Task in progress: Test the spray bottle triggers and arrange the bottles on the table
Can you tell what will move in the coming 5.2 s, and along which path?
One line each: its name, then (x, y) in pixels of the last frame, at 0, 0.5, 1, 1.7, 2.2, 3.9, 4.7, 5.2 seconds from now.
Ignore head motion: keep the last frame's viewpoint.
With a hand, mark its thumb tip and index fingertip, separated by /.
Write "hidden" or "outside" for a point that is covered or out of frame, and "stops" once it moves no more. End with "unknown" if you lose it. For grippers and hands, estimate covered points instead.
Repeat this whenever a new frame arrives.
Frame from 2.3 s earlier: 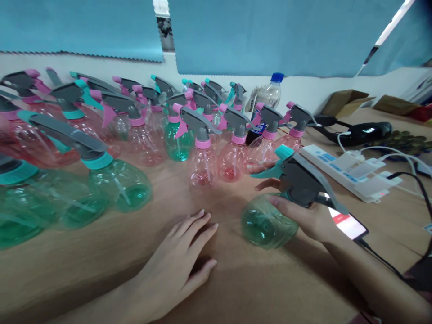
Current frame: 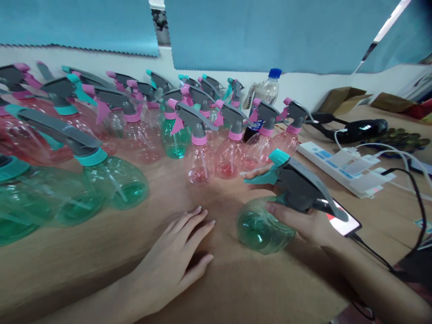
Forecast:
right hand: (260, 204)/(247, 182) (257, 203)/(245, 180) (258, 201)/(250, 179) (259, 201)/(251, 186) (264, 203)/(258, 192) (248, 211)/(244, 180) (251, 204)/(247, 198) (257, 205)/(255, 200)

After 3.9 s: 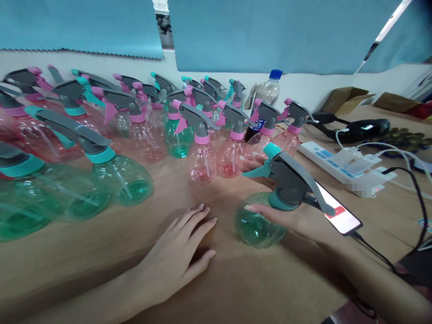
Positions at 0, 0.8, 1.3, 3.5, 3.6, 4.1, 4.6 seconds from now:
green spray bottle with teal trigger: (271, 203) (269, 203) (271, 205) (271, 218) (269, 215) (232, 206) (162, 175)
left hand: (211, 249)/(216, 222) (210, 251)/(216, 223) (211, 250)/(217, 222) (215, 250)/(217, 223) (215, 251)/(217, 224) (197, 267)/(204, 242) (176, 275)/(187, 256)
right hand: (249, 207)/(245, 177) (252, 199)/(248, 194) (258, 201)/(255, 196) (305, 242)/(277, 174) (279, 240)/(281, 185) (237, 235)/(244, 199) (161, 196)/(177, 166)

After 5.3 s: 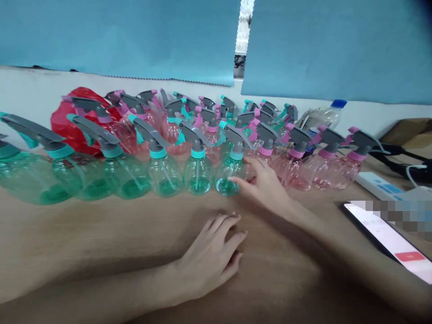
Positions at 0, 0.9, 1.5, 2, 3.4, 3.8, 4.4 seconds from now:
pink spray bottle with pink trigger: (262, 157) (262, 157) (264, 163) (275, 176) (298, 190) (320, 197) (343, 207)
left hand: (236, 253)/(246, 237) (243, 216)/(250, 204) (243, 214)/(250, 195) (237, 189)/(233, 176) (241, 214)/(239, 191) (270, 245)/(272, 221) (273, 243)/(276, 222)
right hand: (231, 179)/(240, 159) (255, 167)/(272, 146) (259, 170)/(265, 161) (267, 188)/(279, 176) (293, 175)/(287, 159) (314, 184)/(304, 168) (333, 200)/(348, 212)

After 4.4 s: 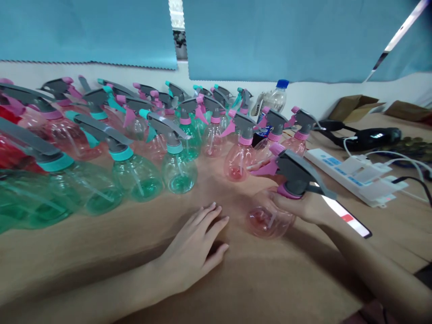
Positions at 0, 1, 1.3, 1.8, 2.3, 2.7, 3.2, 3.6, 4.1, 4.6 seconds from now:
right hand: (269, 192)/(284, 202) (265, 194)/(258, 182) (266, 192)/(257, 174) (265, 191)/(257, 187) (265, 191)/(257, 187) (266, 192)/(266, 185) (269, 191)/(267, 188) (270, 194)/(271, 192) (269, 194)/(266, 198) (267, 193)/(259, 192)

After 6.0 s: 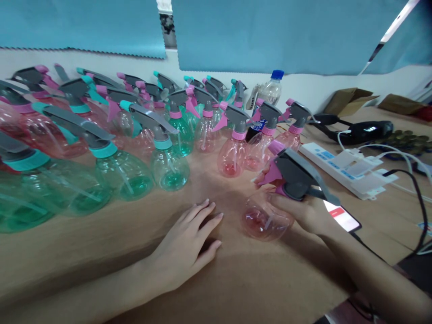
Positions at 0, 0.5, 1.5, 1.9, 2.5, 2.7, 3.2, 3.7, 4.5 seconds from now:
right hand: (264, 193)/(261, 195) (262, 195)/(257, 204) (261, 194)/(254, 189) (261, 194)/(257, 196) (263, 195)/(260, 199) (264, 197)/(260, 197) (266, 198)/(283, 211) (264, 199)/(262, 205) (260, 196)/(249, 192)

